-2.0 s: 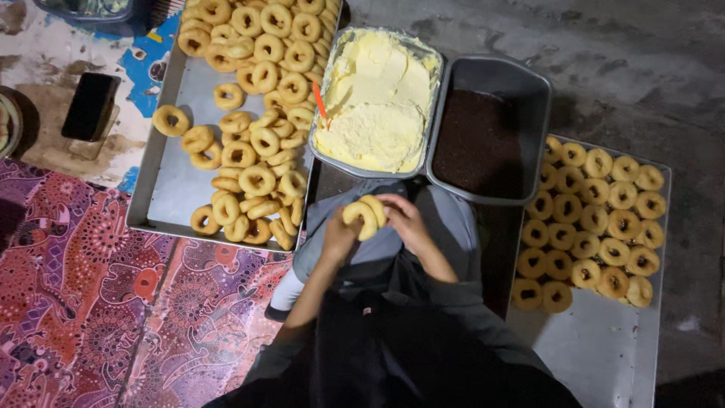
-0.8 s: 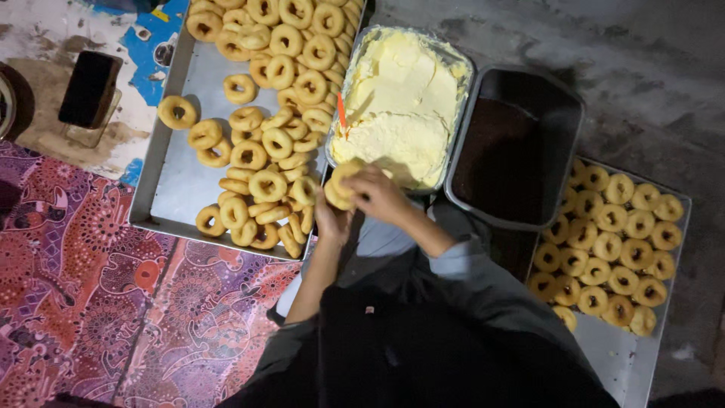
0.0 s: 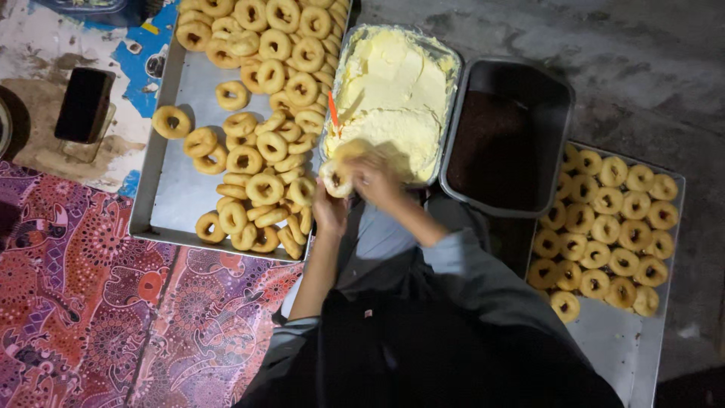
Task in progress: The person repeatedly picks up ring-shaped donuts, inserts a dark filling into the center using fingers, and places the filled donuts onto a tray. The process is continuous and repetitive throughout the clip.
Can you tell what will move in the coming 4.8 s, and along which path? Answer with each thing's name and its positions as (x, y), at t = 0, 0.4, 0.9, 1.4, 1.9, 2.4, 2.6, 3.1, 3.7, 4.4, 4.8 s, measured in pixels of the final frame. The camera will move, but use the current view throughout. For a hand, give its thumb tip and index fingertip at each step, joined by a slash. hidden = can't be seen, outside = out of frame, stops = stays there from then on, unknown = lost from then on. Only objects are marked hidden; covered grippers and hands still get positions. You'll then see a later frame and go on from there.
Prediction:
golden ring donut: (335, 180) (348, 176) (478, 166) (495, 167) hidden hidden hidden hidden hidden hidden hidden
golden ring donut: (352, 155) (380, 161) (508, 180) (527, 164) (568, 214) (608, 314) (595, 308) stops
golden ring donut: hidden hidden hidden hidden hidden hidden hidden (344, 215) (338, 201) (364, 191) (339, 194)
golden ring donut: hidden hidden hidden hidden hidden hidden hidden (355, 205) (356, 206) (369, 142) (345, 177)
left hand: (319, 179)/(332, 167) (338, 184)/(344, 169) (472, 172)/(470, 170) (488, 165)/(497, 165) (504, 168)/(501, 143) (309, 232)/(300, 227) (298, 235)/(286, 228) (349, 219)/(344, 207) (322, 189)/(335, 186) (373, 197)/(360, 187) (324, 187)/(339, 175)
right hand: (358, 172)/(353, 162) (379, 181)/(375, 170) (512, 183)/(514, 178) (534, 181)/(542, 169) (580, 223)/(578, 216) (621, 311)/(618, 307) (639, 297)/(638, 294) (432, 211)/(431, 190) (358, 206)/(352, 191) (370, 150)/(365, 138) (359, 182)/(350, 171)

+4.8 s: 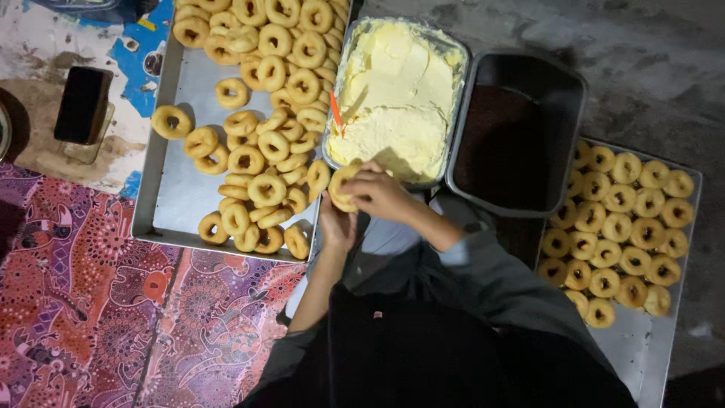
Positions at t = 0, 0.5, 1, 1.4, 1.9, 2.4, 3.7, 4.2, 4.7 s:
golden ring donut: (341, 199) (343, 184) (335, 184) (344, 177) (454, 182) (498, 163) hidden hidden hidden
golden ring donut: (347, 184) (368, 144) (344, 169) (355, 160) (504, 172) (529, 166) (642, 321) (634, 324) (634, 324)
left hand: (325, 192)/(341, 180) (320, 181)/(338, 168) (320, 183)/(329, 168) (331, 182)/(340, 170) (446, 178)/(452, 173) (488, 159)/(496, 158) (302, 231)/(271, 225) (293, 213)/(269, 199) (407, 263)/(391, 246)
right hand: (360, 189)/(351, 178) (367, 165)/(360, 154) (352, 188)/(343, 177) (369, 175)/(361, 161) (497, 180)/(500, 170) (538, 177)/(541, 167) (672, 330)/(660, 317) (639, 270)/(651, 271) (417, 226)/(408, 235)

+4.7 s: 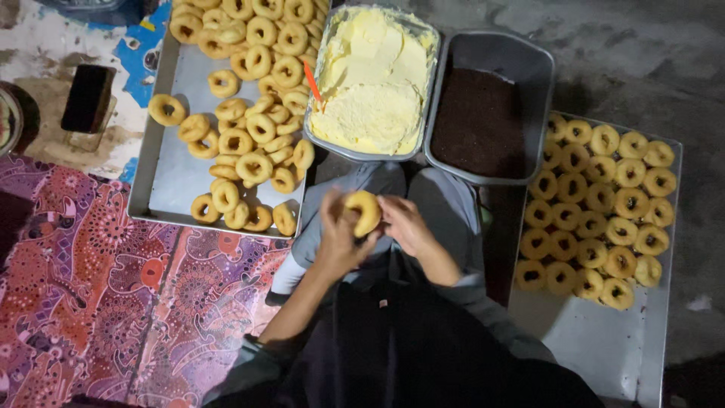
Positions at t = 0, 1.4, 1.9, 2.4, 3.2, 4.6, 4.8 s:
golden ring donut: (361, 212) (336, 248) (347, 223) (326, 206) (318, 163) (421, 163) (452, 151)
golden ring donut: hidden (385, 212) (404, 185) (331, 182) (322, 139) (442, 147) (497, 147)
left hand: (375, 230)/(356, 212) (327, 257)/(351, 219) (354, 235)/(339, 196) (307, 182)/(331, 182) (299, 160)/(313, 148) (410, 157)/(422, 151) (448, 151)/(448, 150)
right hand: (387, 199)/(379, 208) (400, 210)/(394, 195) (425, 187)/(416, 170) (339, 198)/(332, 181) (332, 152)/(328, 136) (450, 166)/(453, 148) (498, 150)/(500, 139)

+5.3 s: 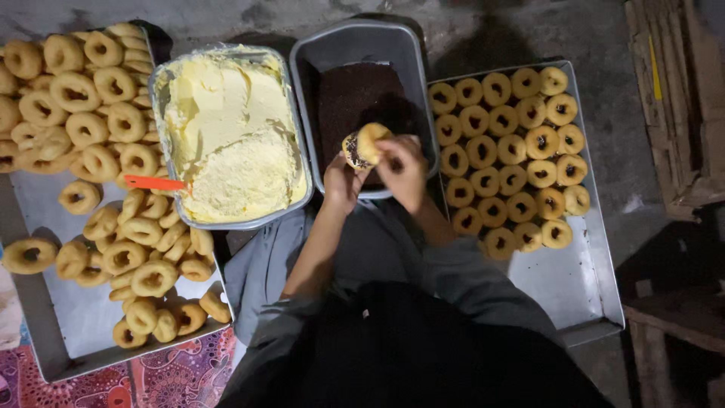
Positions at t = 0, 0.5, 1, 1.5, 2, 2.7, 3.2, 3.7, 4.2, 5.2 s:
golden ring donut: (374, 142) (438, 159) (596, 244) (581, 217) (585, 224) stops
golden ring donut: (215, 307) (215, 307) (215, 307) (215, 307) (227, 310) (252, 317) (218, 285) (222, 279) (223, 255) (212, 254)
golden ring donut: hidden hidden hidden hidden hidden (158, 380) (81, 405) (76, 258) (59, 342) (107, 335)
left hand: (344, 153)/(356, 146) (363, 161)/(351, 145) (210, 268)/(205, 261) (186, 305)/(177, 306) (206, 264)/(179, 270) (208, 324)/(237, 293) (214, 299)/(171, 280) (205, 289)/(184, 274) (181, 264)/(202, 240) (188, 273)/(195, 250)
right hand: (384, 157)/(384, 142) (462, 169)/(453, 163) (611, 247)/(602, 234) (629, 216)/(623, 225) (494, 169)/(506, 166) (253, 268)/(248, 247) (233, 283)/(229, 264) (206, 213)/(187, 205) (205, 253)/(193, 244) (217, 269)/(203, 260)

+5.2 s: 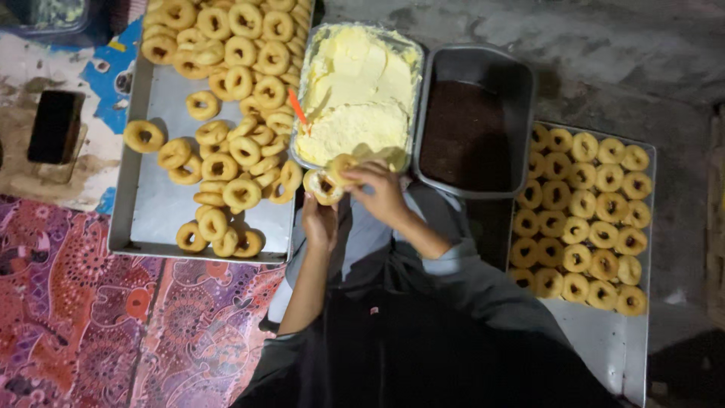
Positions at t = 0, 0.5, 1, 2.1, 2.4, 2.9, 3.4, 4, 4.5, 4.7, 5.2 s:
golden ring donut: (323, 187) (377, 180) (474, 143) hidden hidden hidden hidden hidden hidden hidden hidden
golden ring donut: (343, 171) (404, 168) (500, 163) (573, 302) (532, 311) (540, 256) stops
golden ring donut: (280, 190) (280, 190) (280, 190) (280, 190) (280, 190) (280, 190) (280, 190) (303, 206) (325, 221) (335, 228) (339, 231)
golden ring donut: (291, 176) (291, 176) (291, 176) (291, 176) (291, 176) (291, 176) (291, 176) (291, 176) (300, 171) (323, 197) (372, 198)
metal tray with rows of filled donuts: (580, 265) (580, 265) (580, 265) (580, 265) (580, 265) (580, 265) (594, 232) (604, 200) stops
left hand: (309, 190)/(320, 175) (362, 182)/(373, 168) (465, 152)/(462, 147) (423, 158)/(420, 148) (395, 172)/(395, 165) (338, 179)/(335, 169) (281, 198)/(274, 193) (290, 186)/(271, 182) (314, 193)/(298, 175) (326, 221)/(327, 204) (314, 224)/(332, 220)
right hand: (347, 191)/(344, 178) (408, 186)/(405, 174) (504, 167)/(510, 160) (586, 305)/(581, 299) (540, 313)/(537, 310) (581, 387)/(590, 395) (570, 358)/(579, 362) (587, 315)/(602, 316) (528, 238)/(546, 232) (421, 222)/(420, 204) (372, 219)/(374, 193)

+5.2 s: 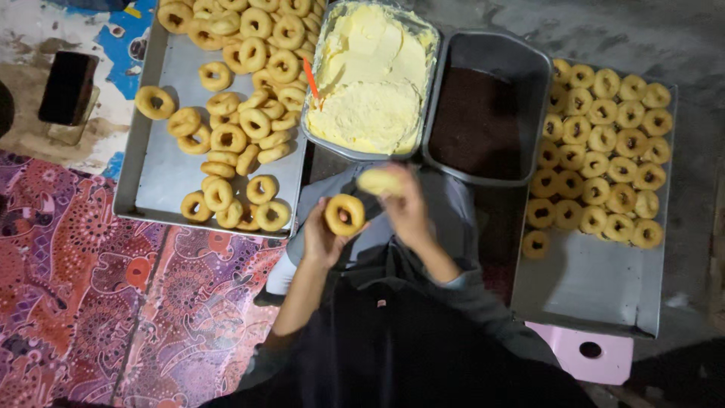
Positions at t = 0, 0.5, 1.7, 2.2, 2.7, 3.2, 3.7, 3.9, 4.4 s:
golden ring donut: (344, 214) (321, 183) (324, 164) (391, 168) (480, 144) hidden hidden hidden hidden
golden ring donut: (379, 181) (362, 125) (370, 112) (402, 151) (505, 155) (495, 143) (589, 277) (567, 286) (540, 272)
left hand: (322, 201)/(340, 199) (304, 183)/(317, 175) (304, 166)/(318, 154) (371, 160)/(385, 152) (474, 142)/(475, 136) (475, 143)/(486, 142) (408, 165)/(407, 155) (349, 201)/(346, 191) (284, 208)/(264, 186)
right hand: (381, 197)/(384, 172) (360, 143)/(356, 129) (360, 134)/(352, 123) (420, 160)/(418, 147) (520, 158)/(517, 150) (520, 144)/(535, 131) (591, 276)/(592, 271) (577, 284)/(581, 283) (554, 261)/(577, 262)

